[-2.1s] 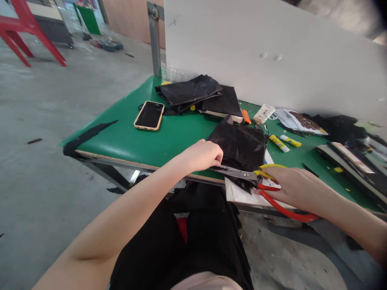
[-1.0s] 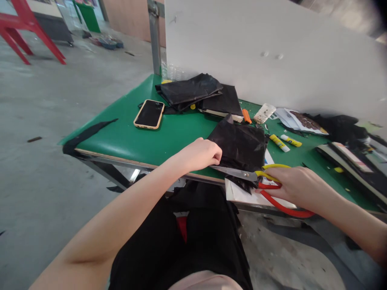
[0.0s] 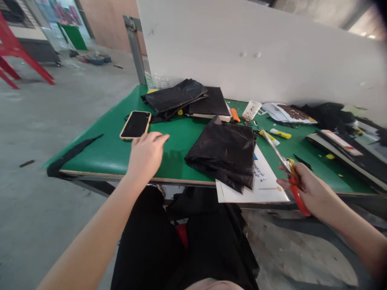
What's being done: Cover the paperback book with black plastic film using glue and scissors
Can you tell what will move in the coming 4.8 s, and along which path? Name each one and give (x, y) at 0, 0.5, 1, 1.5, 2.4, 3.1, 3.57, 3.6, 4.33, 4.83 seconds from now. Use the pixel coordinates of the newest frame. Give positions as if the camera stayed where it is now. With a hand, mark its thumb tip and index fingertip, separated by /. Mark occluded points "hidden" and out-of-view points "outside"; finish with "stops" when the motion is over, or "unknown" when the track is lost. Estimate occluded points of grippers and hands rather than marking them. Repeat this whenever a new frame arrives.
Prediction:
scissors with red and yellow handles: (259, 178) (266, 184) (261, 180) (256, 179) (258, 179) (257, 179) (258, 179) (258, 179) (262, 176) (290, 172)
left hand: (163, 145)/(171, 138) (201, 164)/(206, 168) (204, 179)/(207, 176) (194, 206)/(198, 204) (181, 215)/(182, 214) (180, 217)/(181, 215) (180, 217)/(181, 215) (180, 217)/(181, 215) (180, 218)/(182, 215) (179, 197)/(182, 194)

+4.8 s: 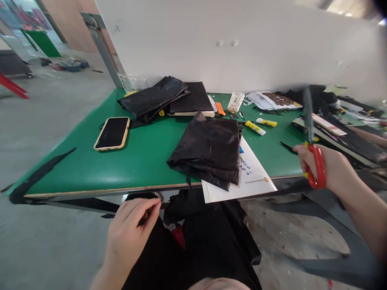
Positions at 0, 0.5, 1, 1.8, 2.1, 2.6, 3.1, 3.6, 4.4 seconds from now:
scissors with red and yellow handles: (273, 163) (297, 156) (280, 155) (274, 151) (273, 151) (276, 153) (276, 153) (276, 153) (272, 153)
black plastic film sheet: (209, 150) (213, 149) (213, 150) (213, 151) (212, 153) (209, 149) (209, 149) (221, 149) (225, 153)
left hand: (158, 207)/(160, 203) (183, 162)/(186, 159) (193, 160)/(194, 162) (190, 177)/(195, 176) (185, 189)/(194, 184) (197, 194)/(207, 185) (202, 190)/(211, 183) (230, 187)/(236, 180) (205, 202)/(211, 196)

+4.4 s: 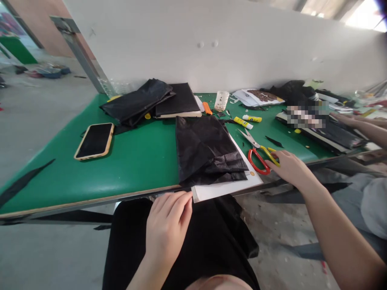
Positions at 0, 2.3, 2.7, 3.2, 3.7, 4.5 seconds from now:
scissors with red and yellow handles: (257, 147) hidden (183, 227) (169, 221) (163, 216) (161, 215)
black plastic film sheet: (207, 151) (162, 167) (159, 170) (162, 168) (165, 167) (168, 166)
left hand: (189, 202)/(195, 195) (76, 224)/(95, 221) (71, 218)/(83, 222) (76, 214)/(83, 220) (82, 212)/(86, 219) (86, 210)/(89, 218)

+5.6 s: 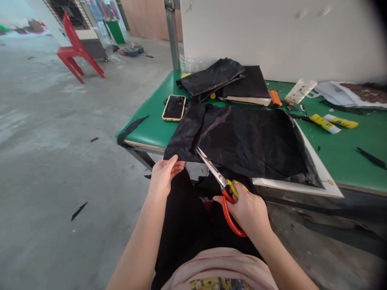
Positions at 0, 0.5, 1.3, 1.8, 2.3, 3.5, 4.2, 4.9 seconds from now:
scissors with red and yellow handles: (224, 184) (239, 189) (378, 156) (365, 151) (374, 149) stops
black plastic film sheet: (242, 143) (242, 142) (259, 143) (276, 143) (292, 145) (271, 153) (272, 153) (280, 147)
left hand: (178, 155)/(176, 162) (178, 155)/(178, 161) (233, 130)/(235, 119) (371, 177)/(367, 183) (343, 183)/(351, 169) unknown
right hand: (217, 196)/(233, 192) (230, 198)/(240, 203) (366, 165)/outside (346, 155)/(362, 163) (341, 126)/(339, 134) (314, 100)/(314, 97) (270, 124)/(276, 113) (334, 186)/(322, 181)

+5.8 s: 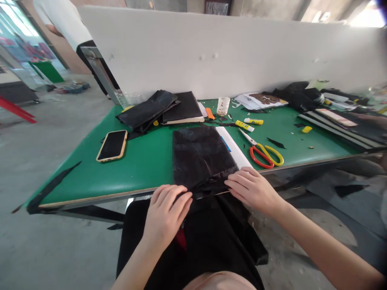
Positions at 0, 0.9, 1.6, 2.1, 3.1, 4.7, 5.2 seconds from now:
black plastic film sheet: (201, 160) (203, 160) (203, 161) (202, 161) (182, 177) (150, 191) (141, 178)
left hand: (188, 200)/(193, 194) (199, 200)/(205, 195) (177, 197)/(181, 191) (171, 203)/(177, 199) (169, 235)/(171, 227) (128, 248)/(143, 229) (76, 203)/(97, 195)
right hand: (232, 188)/(225, 183) (228, 193)/(222, 188) (228, 192)/(222, 189) (228, 193)/(221, 190) (215, 220)/(200, 211) (202, 160)/(193, 161) (195, 145)/(193, 151)

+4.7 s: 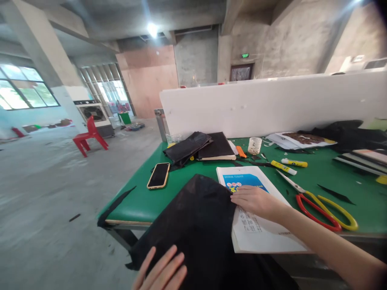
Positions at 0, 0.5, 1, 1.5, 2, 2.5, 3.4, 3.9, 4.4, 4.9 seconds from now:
black plastic film sheet: (190, 228) (185, 212) (185, 122) (185, 138) (186, 141) (184, 144) (182, 147) (187, 146) stops
left hand: outside/(186, 273) (144, 225)/(157, 222) (159, 121)/(158, 120) (166, 146)/(169, 146) (162, 149)/(167, 146) (186, 152)/(176, 149) (160, 146)/(161, 146) (164, 149)/(164, 147) (163, 149)/(163, 149) (162, 151)/(161, 151)
right hand: (241, 202)/(231, 203) (233, 185)/(231, 191) (214, 102)/(211, 103) (208, 131)/(204, 134) (206, 136)/(203, 135) (190, 138)/(192, 132) (184, 133)/(186, 130) (173, 150)/(176, 148) (172, 151)/(170, 149) (171, 162)/(166, 156)

